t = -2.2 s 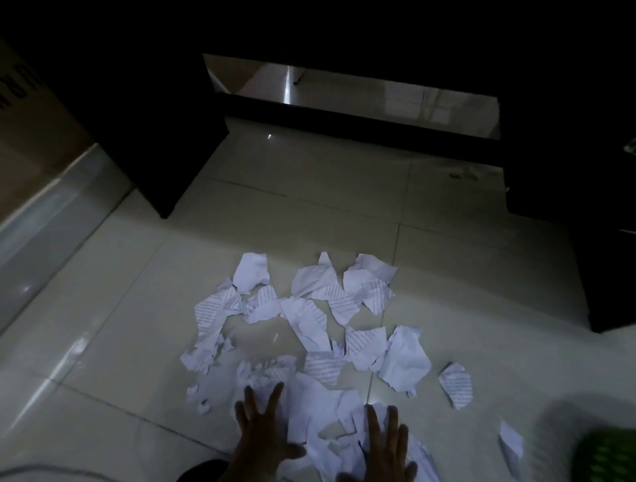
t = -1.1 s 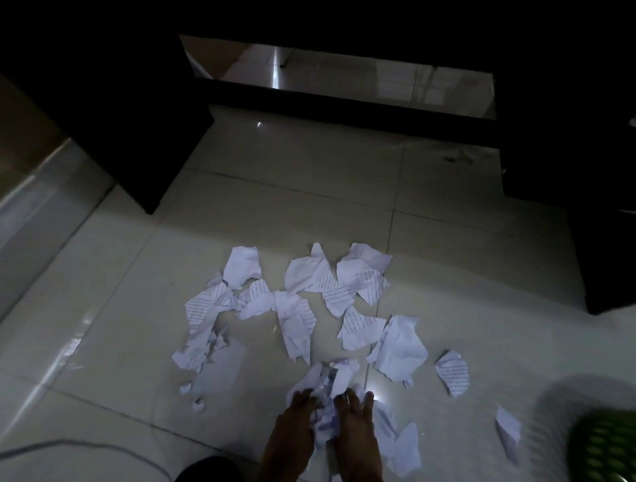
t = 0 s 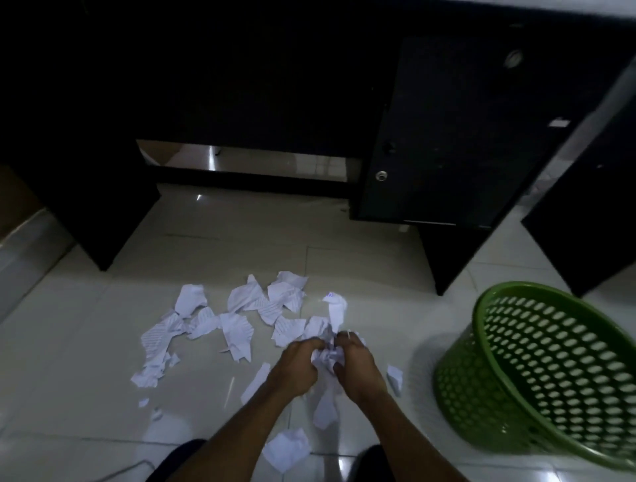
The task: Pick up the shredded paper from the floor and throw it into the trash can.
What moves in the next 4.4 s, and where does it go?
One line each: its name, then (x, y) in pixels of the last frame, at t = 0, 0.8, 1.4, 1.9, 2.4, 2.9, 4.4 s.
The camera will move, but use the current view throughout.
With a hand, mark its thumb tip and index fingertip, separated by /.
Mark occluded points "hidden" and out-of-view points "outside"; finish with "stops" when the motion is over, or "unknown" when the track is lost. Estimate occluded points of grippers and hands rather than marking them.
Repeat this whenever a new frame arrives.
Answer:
bunch of torn white paper: (329, 350) (520, 332) (548, 360) (532, 401) stops
left hand: (318, 361)/(328, 349) (496, 342)/(521, 331) (535, 363)/(555, 350) (524, 360)/(525, 332) (458, 308)/(460, 291) (253, 352)/(247, 334) (235, 332)/(212, 304)
right hand: (334, 361)/(334, 344) (520, 349)/(524, 325) (552, 381)/(571, 345) (545, 394)/(573, 339) (520, 318)/(529, 292) (342, 350)/(354, 311) (235, 309)/(252, 284)

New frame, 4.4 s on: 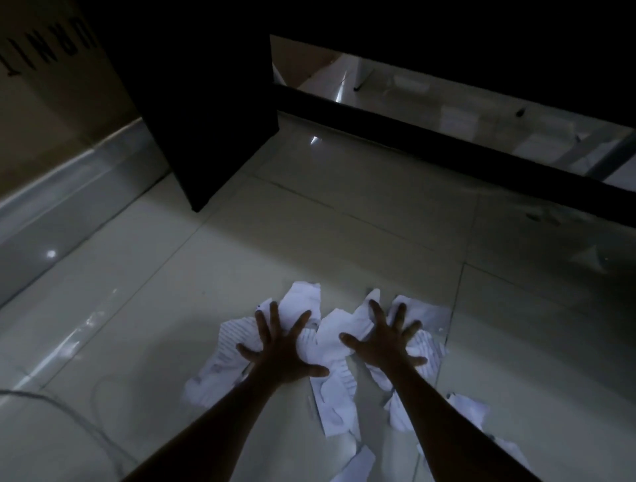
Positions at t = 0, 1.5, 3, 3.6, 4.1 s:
bunch of torn white paper: (318, 343) (408, 474) hidden hidden hidden
left hand: (331, 371)/(308, 311) outside/(431, 478) unknown
right hand: (338, 332)/(370, 298) outside unknown

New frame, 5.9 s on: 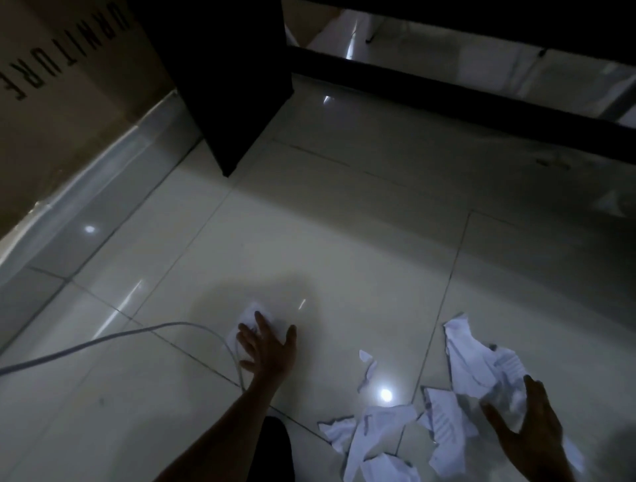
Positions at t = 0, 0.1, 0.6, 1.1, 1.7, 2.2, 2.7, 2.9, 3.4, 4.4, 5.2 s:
bunch of torn white paper: (457, 393) (457, 393) (447, 404) (438, 398) (432, 413) (531, 434) outside outside outside outside outside
small bunch of white paper scraps: hidden hidden hidden hidden (446, 359) (451, 390) stops
left hand: (295, 325)/(258, 311) (302, 324)/(273, 307) (420, 456)/(368, 399) (442, 460)/(396, 400) (389, 425)/(396, 400) unknown
right hand: (474, 411)/(526, 382) (483, 400)/(539, 382) (520, 391)/(560, 411) (436, 373)/(465, 335) (467, 417)/(460, 388) unknown

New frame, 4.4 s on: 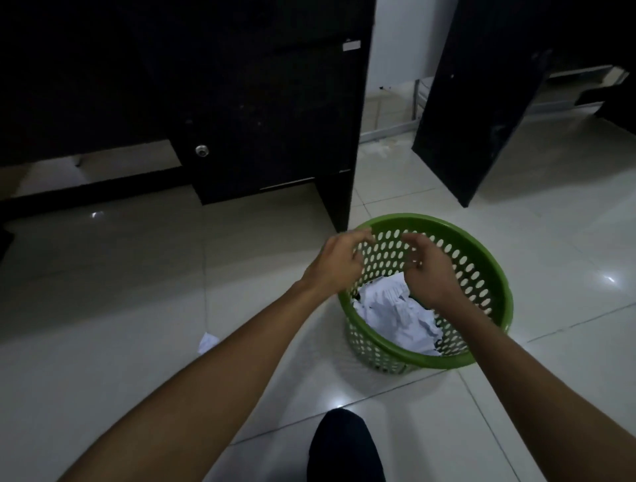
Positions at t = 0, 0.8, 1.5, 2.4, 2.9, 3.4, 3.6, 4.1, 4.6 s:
small bunch of white paper scraps: (208, 344) (208, 344) (209, 387) (201, 356) (265, 274) (404, 282) (391, 292) hidden hidden
left hand: (355, 252)/(374, 240) (168, 385)/(149, 363) (207, 400)/(211, 386) (194, 350)/(193, 359) (253, 281)/(249, 286) (380, 289)/(388, 290) (354, 272)/(367, 269) (228, 292)/(230, 281) (37, 360)/(37, 343)
right hand: (413, 260)/(406, 234) (204, 396)/(200, 333) (208, 396)/(204, 396) (190, 355)/(198, 360) (261, 279)/(261, 280) (399, 290)/(402, 275) (418, 284)/(405, 255) (294, 258)/(286, 243) (148, 321)/(169, 285)

